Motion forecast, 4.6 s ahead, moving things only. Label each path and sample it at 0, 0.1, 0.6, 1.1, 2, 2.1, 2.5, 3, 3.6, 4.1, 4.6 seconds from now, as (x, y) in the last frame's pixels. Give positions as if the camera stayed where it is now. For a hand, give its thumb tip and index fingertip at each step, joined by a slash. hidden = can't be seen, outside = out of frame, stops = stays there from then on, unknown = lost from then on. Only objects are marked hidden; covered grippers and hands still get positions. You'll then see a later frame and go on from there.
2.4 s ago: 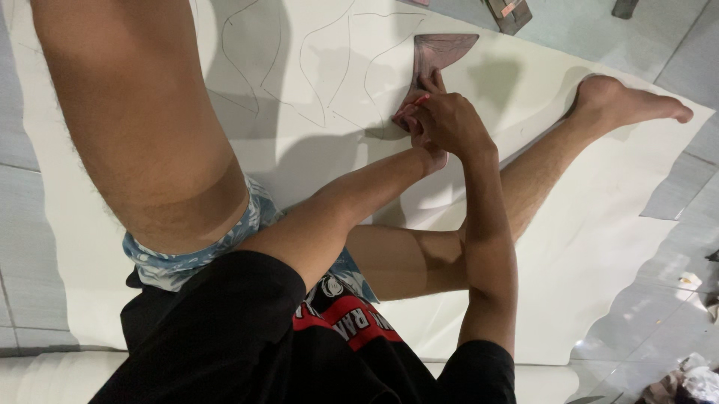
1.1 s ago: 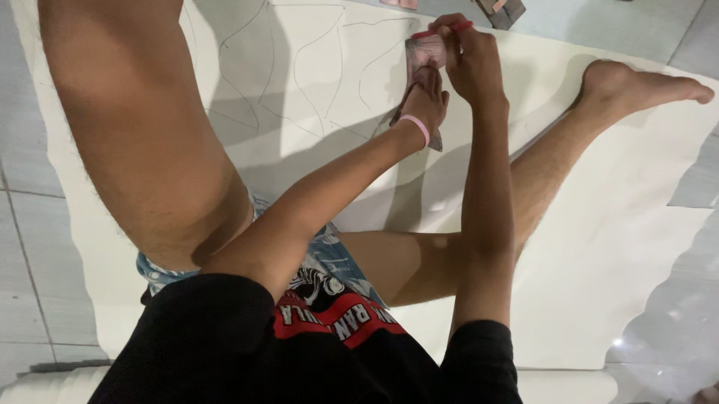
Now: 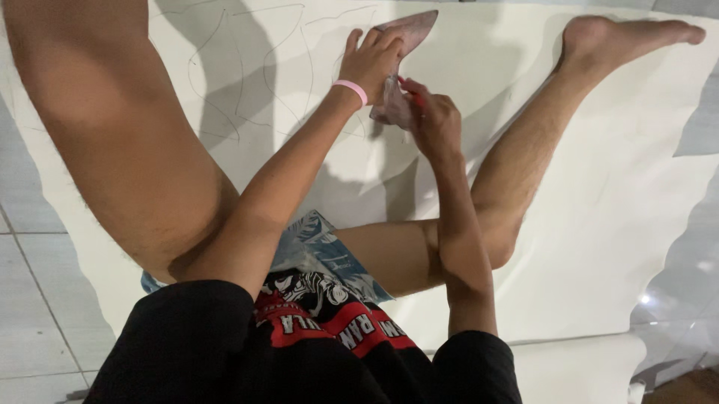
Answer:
pink curved pattern template: (392, 67) (390, 70) (390, 74) (386, 77) (428, 42) (431, 78) (437, 79) (437, 79) (437, 79) (452, 68) (471, 73)
red pen: (416, 98) (427, 104) (433, 140) (418, 139) (493, 130) (493, 116) (446, 115) (458, 129) (443, 123) (445, 110) (503, 102)
left hand: (377, 90)/(394, 53) (373, 83)/(396, 50) (377, 88)/(398, 47) (374, 105)/(395, 54) (399, 83)/(411, 73) (395, 133)/(417, 112) (379, 185)/(394, 172) unknown
right hand: (410, 98)/(407, 84) (423, 102)/(419, 95) (431, 143)/(426, 136) (413, 139)/(406, 130) (489, 124)/(487, 122) (482, 116)/(487, 111) (419, 136)/(452, 107) (431, 128)/(465, 113) (425, 111)/(428, 109) (420, 109)/(461, 90) (467, 121)/(490, 89)

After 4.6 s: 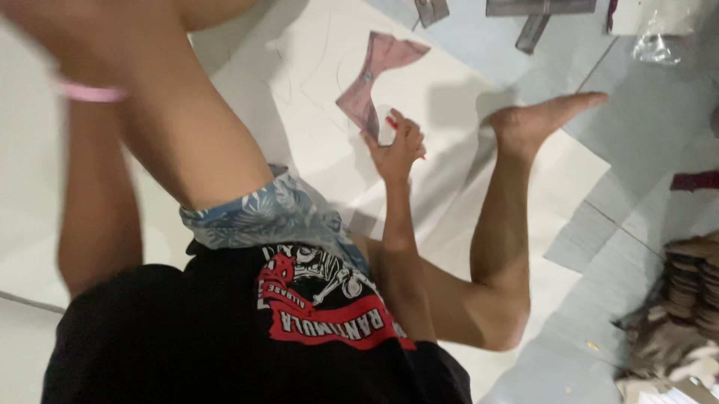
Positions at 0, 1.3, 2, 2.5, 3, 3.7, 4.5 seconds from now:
pink curved pattern template: (368, 76) (372, 88) (375, 88) (373, 88) (374, 90) (379, 85) (375, 83)
red pen: (398, 129) (392, 145) (391, 145) (394, 146) (391, 145) (363, 109) (396, 38)
left hand: (164, 8)/outside (346, 116)/(363, 82) (348, 118)/(367, 83) (346, 118)/(365, 83) (348, 116)/(363, 84) (360, 114)/(392, 88) (352, 118)/(393, 95)
right hand: (363, 132)/(390, 112) (368, 153)/(384, 133) (369, 149)/(385, 131) (367, 150)/(384, 131) (368, 150)/(385, 132) (360, 113)/(359, 107) (396, 38)/(392, 40)

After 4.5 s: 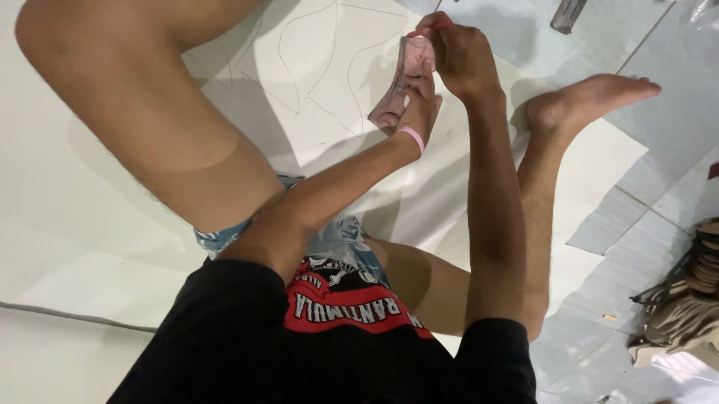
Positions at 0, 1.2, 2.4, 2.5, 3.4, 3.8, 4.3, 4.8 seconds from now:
pink curved pattern template: (404, 79) (397, 95) (393, 102) (394, 100) (432, 121) (449, 130) (444, 112) (442, 114)
red pen: (430, 29) (418, 168) (421, 180) (414, 167) (490, 183) (476, 165) (462, 164) (463, 166)
right hand: (431, 30)/(426, 31) (411, 166)/(411, 157) (413, 175)/(412, 168) (409, 172)/(407, 161) (500, 187)/(487, 176) (456, 164)/(482, 154) (432, 165)/(454, 147) (434, 167)/(454, 149)

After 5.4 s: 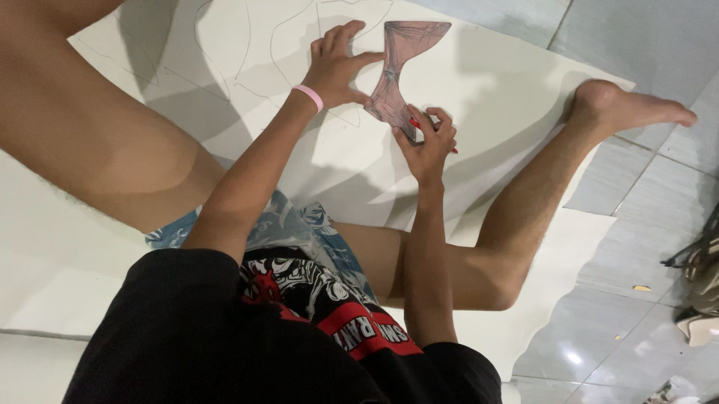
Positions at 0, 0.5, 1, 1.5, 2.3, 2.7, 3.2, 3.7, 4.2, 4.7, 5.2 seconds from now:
pink curved pattern template: (391, 74) (398, 70) (400, 64) (395, 62) (388, 78) (388, 84) (388, 79) (455, 47) (436, 89) stops
red pen: (421, 128) (451, 56) (383, 87) (404, 12) (406, 96) (421, 158) (398, 144) (513, 149) (460, 139) (460, 145) (461, 146)
left hand: (366, 107)/(381, 61) (382, 102)/(406, 77) (376, 105)/(408, 82) (372, 100)/(412, 73) (376, 89)/(406, 55) (365, 98)/(407, 48) (378, 78)/(407, 49) (436, 51)/(445, 44) (413, 100)/(413, 79) (410, 115)/(427, 74) (413, 118)/(429, 78)
right hand: (394, 133)/(410, 110) (455, 79)/(453, 66) (386, 101)/(381, 95) (419, 7)/(412, 11) (407, 99)/(401, 90) (415, 160)/(415, 150) (396, 144)/(395, 146) (527, 144)/(516, 137) (432, 146)/(458, 126) stops

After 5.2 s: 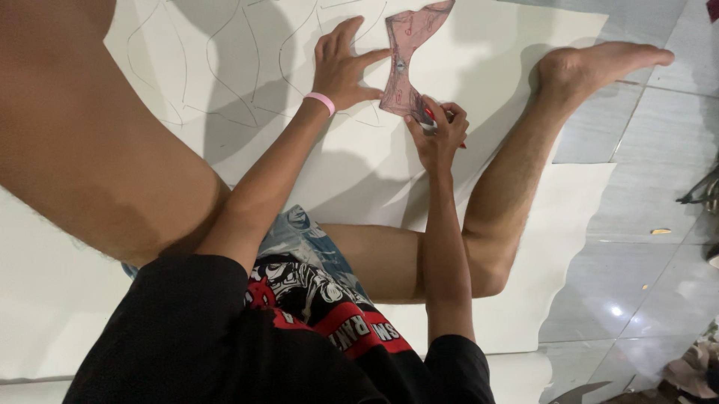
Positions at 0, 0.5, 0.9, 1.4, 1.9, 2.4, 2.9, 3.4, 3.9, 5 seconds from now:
pink curved pattern template: (400, 65) (401, 65) (404, 57) (407, 56) (406, 45) (409, 61) (399, 66) (400, 69) (403, 72) (457, 90)
red pen: (436, 117) (438, 119) (492, 69) (393, 88) (412, 0) outside (434, 106) (401, 119) (486, 122) (475, 135)
left hand: (381, 99)/(388, 55) (383, 101)/(388, 58) (393, 96)/(412, 63) (392, 106)/(411, 82) (413, 78)/(433, 40) (401, 70)/(417, 32) (385, 64)/(415, 29) (390, 62)/(417, 21) (413, 41)/(418, 31) unknown
right hand: (406, 121)/(426, 100) (408, 122)/(427, 101) (476, 67)/(486, 49) (405, 106)/(396, 98) (418, 21)/(410, 9) outside (432, 106)/(428, 95) (400, 121)/(393, 112) (494, 127)/(485, 118) (451, 131)/(484, 118)

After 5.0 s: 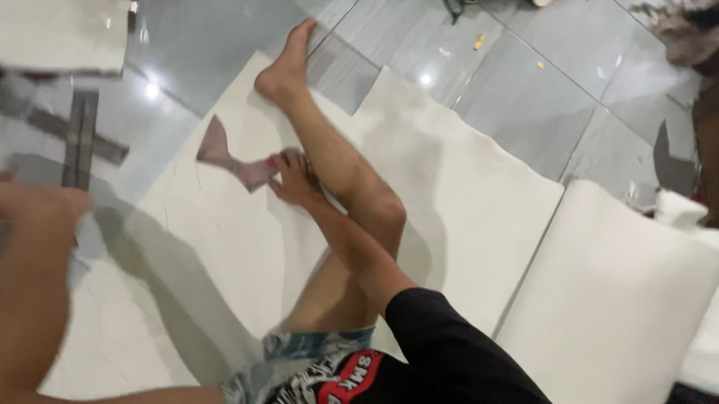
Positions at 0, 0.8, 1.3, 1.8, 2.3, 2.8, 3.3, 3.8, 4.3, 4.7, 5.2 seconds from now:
pink curved pattern template: (233, 165) (237, 166) (229, 162) (242, 151) (233, 157) (234, 159) (235, 159) (235, 157) (220, 148) stops
red pen: (281, 164) (289, 165) (277, 160) (289, 139) (282, 147) (284, 148) (284, 148) (285, 147) (232, 85) (234, 167) (251, 168)
right hand: (268, 181)/(268, 153) (271, 183)/(276, 157) (263, 172)/(268, 149) (288, 161)/(276, 143) (282, 166)/(268, 151) (284, 167)/(268, 150) (283, 165)/(268, 149) (286, 163)/(271, 148) (224, 24)/(214, 12) (241, 164)/(236, 165) (254, 6)/outside

